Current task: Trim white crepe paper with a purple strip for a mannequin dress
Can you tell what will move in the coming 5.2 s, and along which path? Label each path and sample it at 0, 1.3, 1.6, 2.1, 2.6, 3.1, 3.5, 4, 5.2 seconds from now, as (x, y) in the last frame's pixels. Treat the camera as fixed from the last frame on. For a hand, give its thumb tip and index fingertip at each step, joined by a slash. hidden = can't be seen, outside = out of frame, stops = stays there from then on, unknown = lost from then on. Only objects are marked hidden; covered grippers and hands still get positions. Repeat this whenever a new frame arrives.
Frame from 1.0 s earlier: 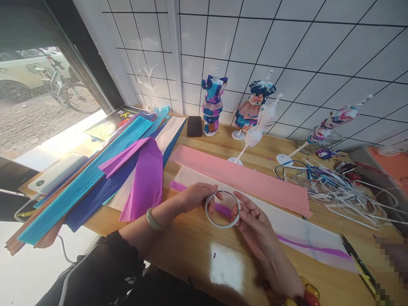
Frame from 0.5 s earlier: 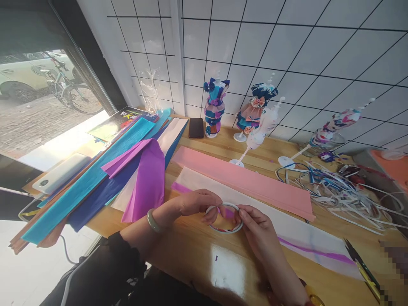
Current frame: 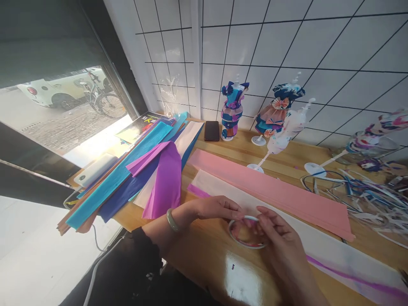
thin white tape roll: (249, 232) (246, 204) (247, 206) (251, 201) (243, 210) (243, 211) (243, 209) (241, 217) (256, 207)
left hand: (247, 218)/(248, 231) (242, 207)/(248, 204) (238, 192)/(243, 199) (248, 210)/(249, 216) (237, 190)/(240, 204) (234, 191)/(239, 213) (240, 194)/(241, 207) (244, 202)/(242, 216) (252, 216)/(263, 211)
right hand: (260, 218)/(258, 208) (246, 216)/(243, 215) (248, 220)/(245, 225) (253, 214)/(247, 218) (242, 224)/(241, 236) (253, 218)/(250, 217) (251, 227)/(249, 220) (254, 224)/(248, 231) (266, 215)/(262, 212)

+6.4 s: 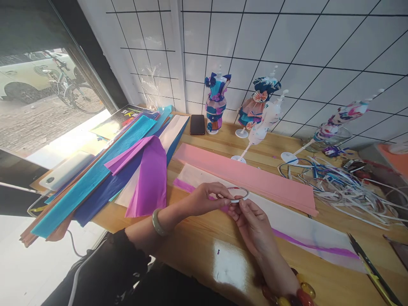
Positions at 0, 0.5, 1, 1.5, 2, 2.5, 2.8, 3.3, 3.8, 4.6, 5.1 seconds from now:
thin white tape roll: (233, 195) (232, 195) (244, 194) (250, 206) (256, 209) (254, 210) (253, 211) (251, 211) (258, 211) (306, 215) (346, 253)
narrow purple crepe paper strip: (278, 234) (278, 234) (278, 234) (278, 234) (278, 234) (278, 234) (278, 234) (278, 234) (278, 234) (244, 216) (249, 218)
left hand: (231, 204)/(236, 202) (232, 205)/(236, 203) (235, 209)/(237, 198) (234, 207)/(236, 204) (234, 205)/(237, 203) (232, 197)/(233, 196) (232, 197)/(231, 194) (234, 200)/(227, 211) (233, 208)/(224, 215) (226, 213)/(226, 203) (225, 205)/(224, 208)
right hand: (242, 202)/(238, 202) (241, 202)/(237, 202) (241, 205)/(238, 201) (241, 210)/(238, 206) (239, 212)/(236, 208) (236, 214)/(231, 206) (236, 214)/(231, 207) (235, 215)/(229, 208) (236, 213)/(236, 205) (270, 210)/(281, 199) unknown

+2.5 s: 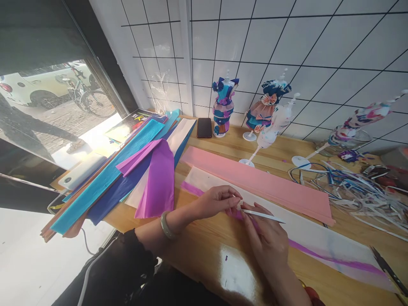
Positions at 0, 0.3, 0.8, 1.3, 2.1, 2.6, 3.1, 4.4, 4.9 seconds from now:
thin white tape roll: (264, 216) (264, 217) (261, 217) (268, 217) (322, 223) (369, 268) outside hidden hidden
wide white crepe paper strip: (289, 222) (289, 222) (289, 222) (289, 222) (289, 222) (289, 222) (289, 222) hidden (322, 250)
narrow purple crepe paper strip: (293, 244) (293, 244) (293, 244) (293, 244) (253, 222) (259, 225) (259, 205) hidden (183, 159)
left hand: (241, 201)/(242, 201) (241, 202)/(239, 198) (243, 205)/(236, 215) (242, 213)/(233, 220) (234, 217)/(234, 208) (233, 210)/(232, 212) (221, 184)/(223, 185) unknown
right hand: (245, 219)/(240, 210) (245, 219)/(240, 212) (244, 220)/(238, 213) (245, 218)/(245, 210) (282, 217)/(293, 205) unknown

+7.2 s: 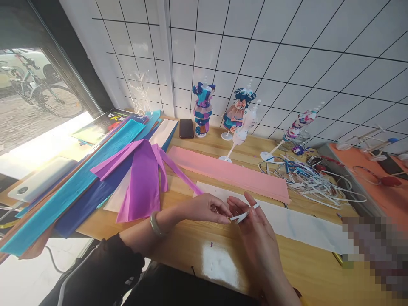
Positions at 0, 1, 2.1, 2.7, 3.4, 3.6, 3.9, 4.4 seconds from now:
thin white tape roll: (247, 212) (269, 234) (246, 220) (246, 220) (248, 217) (252, 218) (252, 216) (249, 214)
left hand: (229, 224)/(233, 219) (219, 223)/(214, 223) (188, 202)/(184, 205) (186, 203)/(182, 199) (193, 201)/(191, 204) (193, 201)/(191, 203) (193, 200)/(190, 203) (189, 201)/(186, 198)
right hand: (252, 208)/(245, 194) (242, 223)/(246, 227) (224, 216)/(224, 216) (226, 215)/(227, 219) (230, 211)/(229, 216) (232, 212)/(231, 217) (232, 211)/(232, 218) (230, 210)/(233, 220)

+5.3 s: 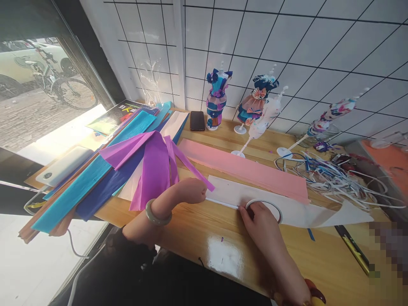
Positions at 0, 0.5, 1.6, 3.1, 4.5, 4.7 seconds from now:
left hand: (202, 195)/(198, 199) (202, 195)/(197, 199) (201, 195)/(198, 200) (202, 195)/(192, 195) (237, 206)/(226, 198) (238, 206)/(226, 198)
right hand: (242, 207)/(248, 218) (242, 207)/(247, 217) (241, 207)/(246, 217) (242, 208)/(245, 215) (245, 211)/(247, 216) (252, 209)/(252, 216)

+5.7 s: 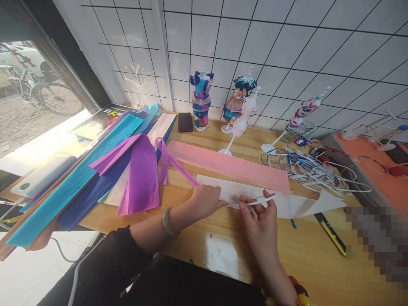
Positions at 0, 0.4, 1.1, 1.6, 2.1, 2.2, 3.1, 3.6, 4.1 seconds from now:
thin white tape roll: (261, 200) (276, 207) (287, 214) (285, 213) (285, 213) (285, 214) (284, 214) (277, 204) (277, 204)
right hand: (243, 205)/(262, 191) (253, 206)/(283, 195) (265, 210)/(291, 199) (264, 210)/(287, 197) (264, 210)/(286, 198) (264, 210)/(285, 198) (263, 210)/(277, 197) (265, 212)/(275, 198) (264, 212)/(263, 208)

